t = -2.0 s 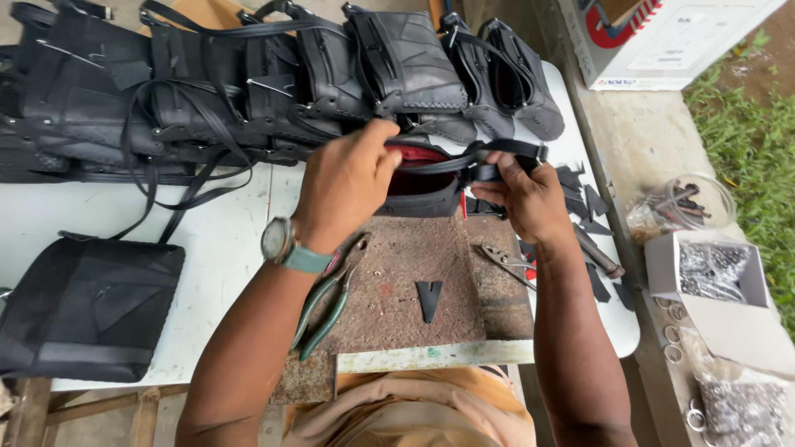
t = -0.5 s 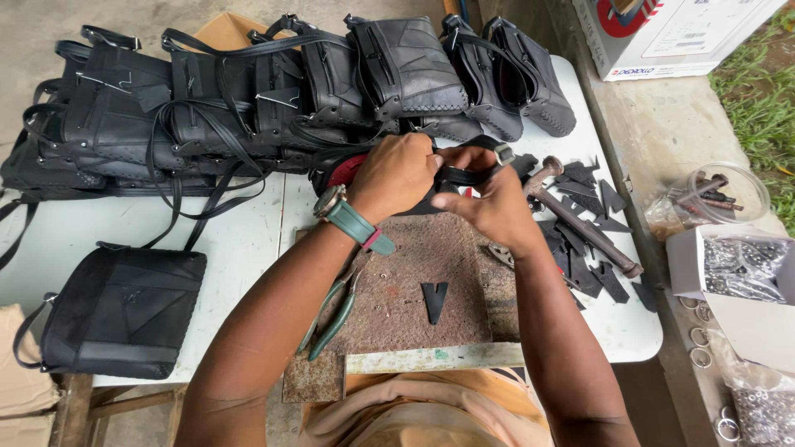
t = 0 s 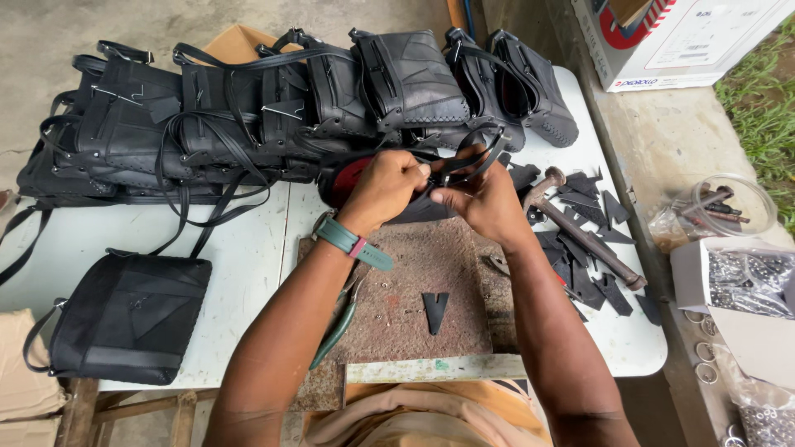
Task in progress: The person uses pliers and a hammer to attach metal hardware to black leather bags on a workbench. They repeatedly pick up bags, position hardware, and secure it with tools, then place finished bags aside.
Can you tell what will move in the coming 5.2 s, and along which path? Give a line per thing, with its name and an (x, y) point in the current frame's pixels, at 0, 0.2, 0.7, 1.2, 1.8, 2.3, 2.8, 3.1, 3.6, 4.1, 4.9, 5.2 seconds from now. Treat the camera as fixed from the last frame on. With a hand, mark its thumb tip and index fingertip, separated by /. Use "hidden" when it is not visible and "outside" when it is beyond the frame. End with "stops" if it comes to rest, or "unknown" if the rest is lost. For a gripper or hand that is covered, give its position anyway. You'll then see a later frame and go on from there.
steel slip-joint pliers: (502, 267) (502, 267) (502, 267) (516, 285) (521, 271) (538, 294) (511, 308) (458, 330) (451, 335) (462, 328) (484, 326) (483, 325)
small metal ring: hidden hidden hidden (387, 282) hidden hidden (436, 264) (443, 261) (442, 253) (442, 248) (468, 228) (469, 230)
left hand: (427, 167)/(419, 182) (428, 168)/(416, 179) (411, 144)/(399, 154) (367, 183)/(361, 183) (410, 302)/(418, 303) (414, 304)/(416, 303) (423, 266)/(429, 265) (424, 264)/(431, 258) (433, 262)/(437, 253) (435, 253)/(436, 245) (460, 238)/(461, 233) (462, 238)/(462, 234)
right hand: (432, 195)/(449, 167) (438, 200)/(457, 169) (460, 161)/(477, 138) (532, 292)/(540, 265) (538, 276)/(546, 261) (544, 280)/(545, 297) (505, 298)/(491, 303) (459, 318)/(450, 316) (447, 309)/(450, 299) (470, 291)/(502, 298) (486, 272)/(505, 263) (485, 273)/(508, 268)

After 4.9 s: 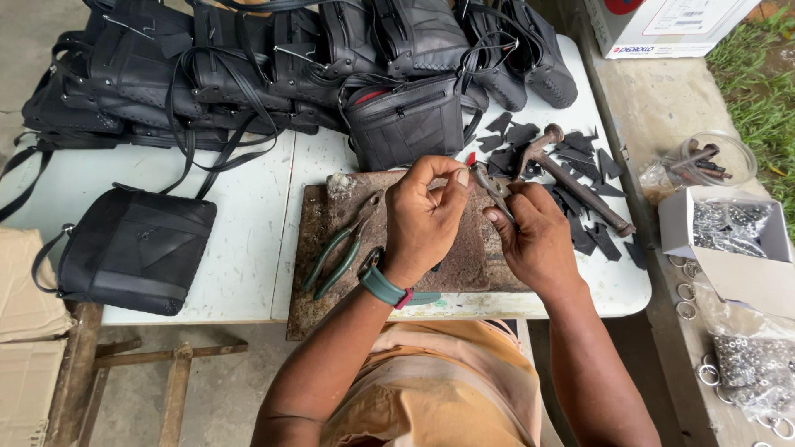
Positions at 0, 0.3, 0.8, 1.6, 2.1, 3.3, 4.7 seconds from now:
steel slip-joint pliers: (496, 194) (495, 196) (503, 202) (521, 205) (529, 193) (526, 207) (505, 210)
green-handled pliers: (343, 243) (343, 243) (343, 243) (351, 242) (419, 238) (412, 240) (405, 227)
small metal ring: (471, 168) (472, 169) (476, 174) (495, 184) (491, 181) (482, 203) (467, 189)
left hand: (464, 175)/(465, 172) (465, 175)/(465, 173) (461, 180)/(461, 175) (355, 274)/(358, 266) (396, 279)/(425, 246) (379, 278)/(407, 259) (384, 255)/(382, 246)
right hand: (486, 213)/(504, 206) (485, 215)/(507, 211) (487, 218)/(526, 229) (504, 211)/(526, 211) (543, 203)/(547, 189) (556, 205)/(559, 193) (520, 222)/(522, 206)

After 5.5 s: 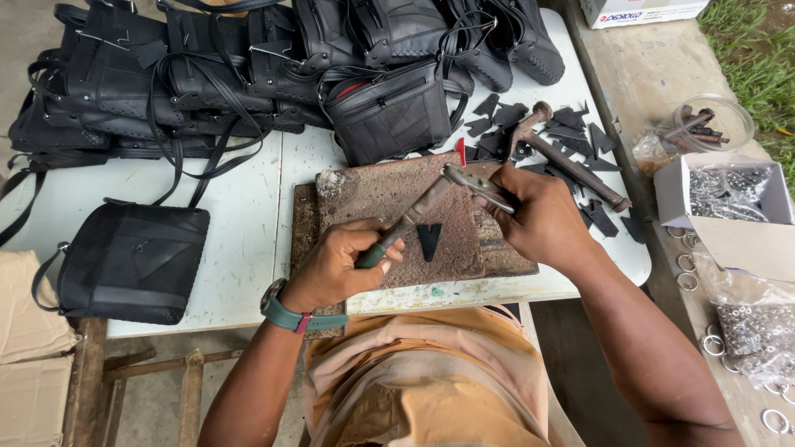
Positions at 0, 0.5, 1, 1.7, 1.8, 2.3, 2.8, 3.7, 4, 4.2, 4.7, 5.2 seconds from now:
steel slip-joint pliers: (482, 190) (482, 179) (486, 180) (493, 183) (494, 184) (470, 211) (485, 208) (487, 204) (488, 210) (501, 223) (518, 247) (512, 241)
green-handled pliers: (397, 228) (385, 221) (385, 223) (388, 241) (386, 244) (413, 174) (413, 165) (421, 170) (426, 177) (404, 192) (344, 229) (344, 229)
V-shaped black leather piece: (429, 240) (429, 240) (429, 240) (429, 240) (429, 240) (429, 240) (429, 240) (429, 240) (429, 240) (429, 240) (430, 235) (440, 227)
small metal ring: (446, 171) (436, 164) (440, 172) (450, 186) (450, 188) (430, 204) (446, 192) (449, 199) (452, 202) (469, 209) (489, 234) (481, 231)
left hand: (385, 269)/(397, 259) (379, 259)/(394, 233) (379, 259)/(393, 239) (379, 274)/(390, 269) (378, 277)/(389, 272) (413, 214)/(409, 200) (428, 197)/(429, 196) (440, 199)/(445, 197) (443, 203)/(448, 200) (411, 224)/(400, 221) (413, 249)/(434, 240) (446, 236)/(445, 222)
right hand: (485, 204)/(495, 197) (508, 190)/(510, 178) (511, 184)/(516, 173) (519, 180)/(520, 163) (524, 180)/(520, 163) (469, 230)/(476, 216) (482, 228)/(485, 213) (508, 209)/(506, 187) (510, 217)/(505, 204) (513, 231)/(511, 217) (521, 252)/(524, 245) (525, 250)/(517, 236)

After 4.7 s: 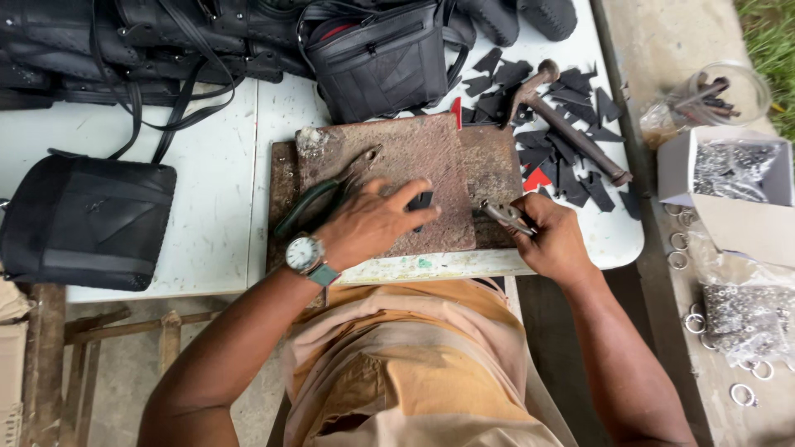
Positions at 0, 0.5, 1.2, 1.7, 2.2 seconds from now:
steel slip-joint pliers: (509, 219) (504, 213) (500, 208) (496, 204) (489, 203)
V-shaped black leather piece: (420, 205) (432, 198) (437, 197) (439, 195) (427, 198)
small metal ring: (479, 205) (472, 201) (468, 195) (465, 187) (459, 183)
left hand: (401, 218)/(422, 208) (436, 205)/(435, 191) (452, 201)/(457, 187) (449, 195)/(455, 184) (450, 192)/(449, 184)
right hand: (511, 224)/(515, 217) (516, 223)/(509, 208) (505, 217)/(504, 203) (492, 215)/(498, 208) (485, 215)/(502, 200)

